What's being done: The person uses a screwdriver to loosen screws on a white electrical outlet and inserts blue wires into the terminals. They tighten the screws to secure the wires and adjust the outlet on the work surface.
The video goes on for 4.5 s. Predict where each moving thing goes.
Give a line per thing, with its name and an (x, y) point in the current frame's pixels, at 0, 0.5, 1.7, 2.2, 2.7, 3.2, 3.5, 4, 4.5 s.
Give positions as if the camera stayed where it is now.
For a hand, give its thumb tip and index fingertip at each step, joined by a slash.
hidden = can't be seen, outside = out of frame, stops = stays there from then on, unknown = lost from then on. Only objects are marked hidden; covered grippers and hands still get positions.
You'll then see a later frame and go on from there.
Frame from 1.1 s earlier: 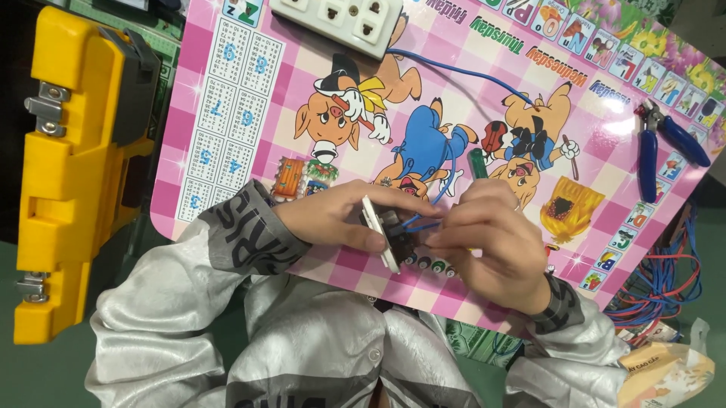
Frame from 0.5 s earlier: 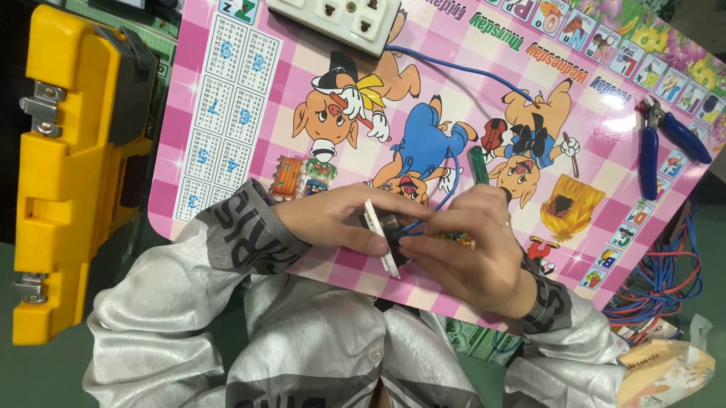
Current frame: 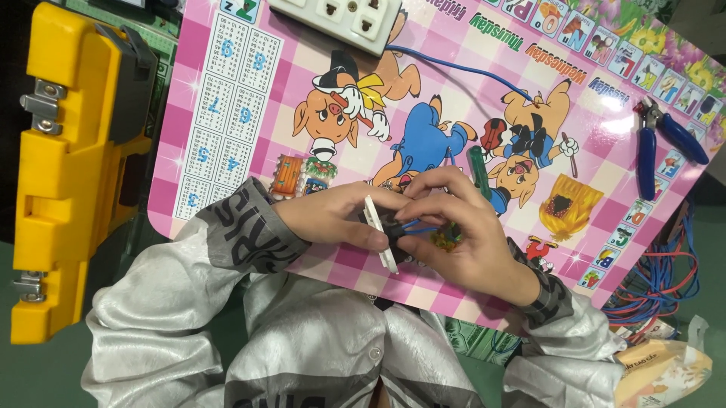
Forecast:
white electrical outlet: (385, 232) (376, 234) (418, 180) (422, 176) (408, 197) (407, 195) (404, 195) (394, 166) (430, 148)
short blue wire: (422, 231) (415, 228) (387, 256) (351, 252) (336, 242) (337, 240) (335, 240) (340, 191) (347, 131)
left hand: (396, 242)/(422, 235) (369, 210)/(433, 217) (440, 165)/(418, 157) (418, 218)/(426, 152) (399, 227)/(413, 181) (394, 221)/(415, 178) (388, 223)/(410, 175) (404, 218)/(399, 202) (414, 200)/(406, 196)
right hand: (398, 239)/(398, 215) (433, 223)/(421, 189) (412, 221)/(404, 234) (409, 214)/(409, 228) (403, 225)/(400, 227) (432, 216)/(423, 207) (435, 208)/(444, 196) (424, 205)/(440, 198) (437, 197)/(462, 198)

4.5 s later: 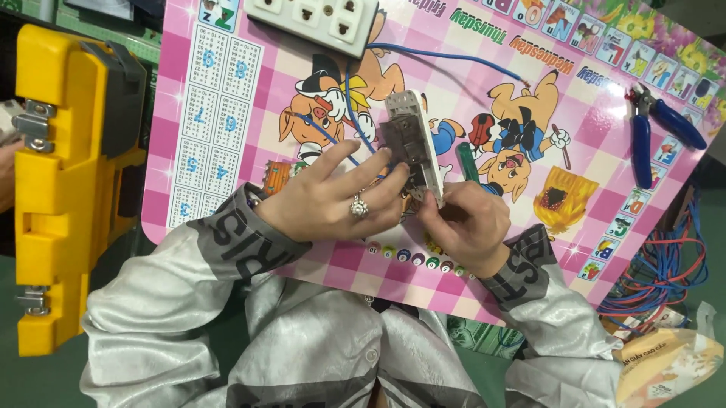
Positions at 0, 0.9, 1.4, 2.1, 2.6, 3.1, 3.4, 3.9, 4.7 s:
white electrical outlet: (414, 147) (412, 140) (412, 141) (411, 141) (408, 141) (407, 141) (407, 143) (408, 140) (414, 131)
short blue wire: (327, 136) (303, 153) (292, 161) (301, 156) (300, 167) (301, 170) (300, 172) (304, 168) (314, 151)
left hand: (398, 202)/(391, 197) (373, 176)/(371, 180) (376, 189)/(381, 188) (381, 182)/(388, 185) (385, 185)/(387, 185) stops
right hand: (426, 195)/(450, 195) (424, 187)/(440, 198) (425, 188)/(439, 198) (424, 189)/(436, 199) (422, 189)/(434, 199) (414, 192)/(428, 199) (411, 194)/(435, 185) (419, 187)/(433, 179) (419, 179)/(424, 178)

